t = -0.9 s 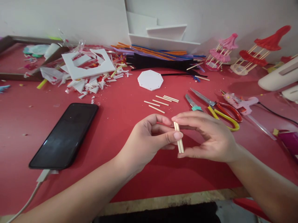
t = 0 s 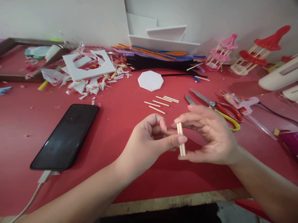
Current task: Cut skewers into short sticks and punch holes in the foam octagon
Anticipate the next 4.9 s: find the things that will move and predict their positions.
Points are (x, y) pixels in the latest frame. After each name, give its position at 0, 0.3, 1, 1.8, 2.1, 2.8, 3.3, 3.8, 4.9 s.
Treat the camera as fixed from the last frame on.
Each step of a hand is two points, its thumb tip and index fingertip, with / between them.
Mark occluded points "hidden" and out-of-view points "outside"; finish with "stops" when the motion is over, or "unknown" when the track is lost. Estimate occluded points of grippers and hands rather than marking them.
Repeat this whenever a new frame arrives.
short wooden stick: (180, 139) (179, 140) (179, 140) (179, 140) (179, 140) (176, 137) (158, 124) (145, 114) (145, 114)
short wooden stick: (183, 139) (182, 140) (182, 140) (182, 140) (182, 140) (179, 137) (183, 120) (173, 127) (172, 124)
teal-handled utility knife: (192, 103) (192, 103) (192, 103) (192, 103) (192, 103) (192, 103) (192, 103) (192, 103) (193, 127)
left hand: (186, 139)/(163, 133) (186, 139)/(163, 133) (186, 138)/(163, 133) (187, 138)/(164, 133) (187, 138)/(163, 133) (184, 134)/(162, 131) (147, 113)/(148, 111) (178, 123)/(175, 123) (174, 124)/(174, 127)
right hand: (182, 160)/(191, 109) (183, 159)/(190, 109) (183, 159)/(189, 111) (183, 159)/(188, 110) (184, 159)/(188, 111) (182, 159)/(187, 106) (183, 138)/(199, 94) (178, 144)/(181, 109) (195, 130)/(183, 119)

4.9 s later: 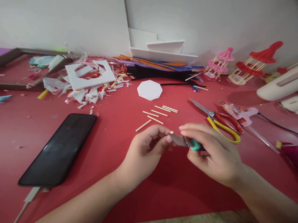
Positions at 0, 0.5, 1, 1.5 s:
short wooden stick: (170, 137) (174, 139) (177, 141) (177, 141)
left hand: (173, 137)/(173, 140) (174, 144)/(178, 149) (167, 145)/(174, 147) (169, 146)/(176, 147)
right hand: (194, 144)/(182, 132) (189, 149)/(183, 145) (183, 151)/(183, 146) (184, 154)/(183, 148)

